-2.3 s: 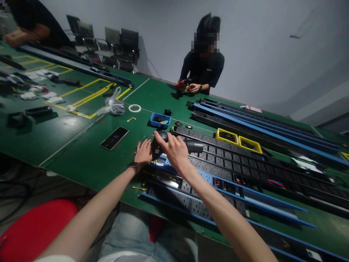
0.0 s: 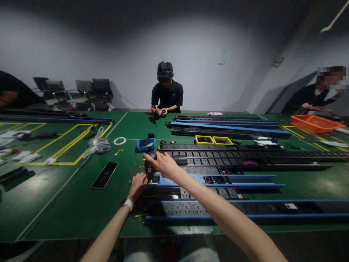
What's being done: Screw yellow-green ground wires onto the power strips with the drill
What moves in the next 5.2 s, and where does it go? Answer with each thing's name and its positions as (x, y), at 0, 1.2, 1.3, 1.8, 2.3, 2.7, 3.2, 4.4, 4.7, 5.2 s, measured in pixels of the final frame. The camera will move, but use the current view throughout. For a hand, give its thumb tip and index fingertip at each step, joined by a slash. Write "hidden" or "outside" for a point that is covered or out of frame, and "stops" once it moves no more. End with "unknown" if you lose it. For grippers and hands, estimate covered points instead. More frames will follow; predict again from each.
black cordless drill: (151, 161) (148, 163) (149, 162) (147, 161) (146, 159) (145, 161) (144, 163) (147, 159) stops
right hand: (158, 164)/(144, 155) (153, 162)/(141, 155) (154, 161)/(142, 153) (153, 160)/(141, 153) (150, 160)/(138, 153) (151, 162)/(138, 154) (150, 172)/(136, 156) (153, 163)/(140, 149) (154, 161)/(141, 148) (156, 158)/(143, 146)

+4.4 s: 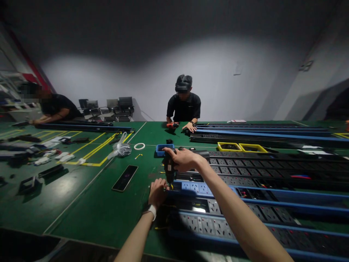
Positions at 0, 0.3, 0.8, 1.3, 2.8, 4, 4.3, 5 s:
right hand: (176, 166)/(162, 149) (176, 163)/(163, 149) (178, 160)/(165, 147) (177, 162)/(162, 150) (170, 164)/(153, 159) (177, 165)/(161, 155) (174, 165)/(157, 158) (176, 165)/(158, 159)

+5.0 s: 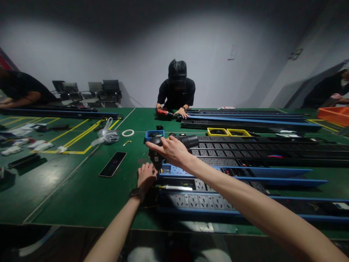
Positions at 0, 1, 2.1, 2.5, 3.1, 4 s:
right hand: (165, 147)/(146, 142) (170, 146)/(152, 137) (163, 146)/(144, 142) stops

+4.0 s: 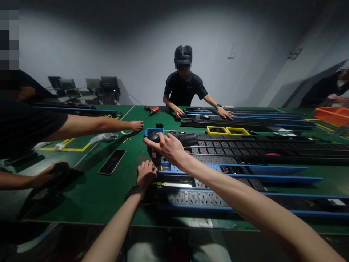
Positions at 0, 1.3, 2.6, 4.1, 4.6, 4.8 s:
black cordless drill: (155, 143) (155, 144) (152, 147) (172, 141) (214, 145) (233, 146)
left hand: (154, 167)/(153, 168) (154, 168)/(153, 168) (155, 168)/(153, 168) (157, 167)/(158, 166) (156, 172)/(160, 169) (158, 174)/(159, 171)
right hand: (161, 144)/(144, 139) (161, 144)/(143, 140) (158, 145)/(140, 142) (182, 142)/(166, 129) unknown

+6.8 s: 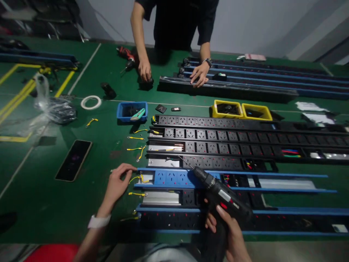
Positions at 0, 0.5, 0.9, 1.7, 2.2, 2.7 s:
black cordless drill: (224, 200) (213, 204) (213, 201) (212, 202) (207, 206) (209, 208)
left hand: (131, 168)/(134, 169) (145, 148)/(144, 144) (145, 147)/(145, 146) (135, 164)/(134, 155) (133, 165)/(133, 160) (118, 159)/(123, 159)
right hand: (215, 204)/(204, 201) (209, 208)/(206, 217) (207, 206)/(204, 214) (205, 205)/(203, 214) (201, 212)/(195, 203) (199, 217)/(195, 204)

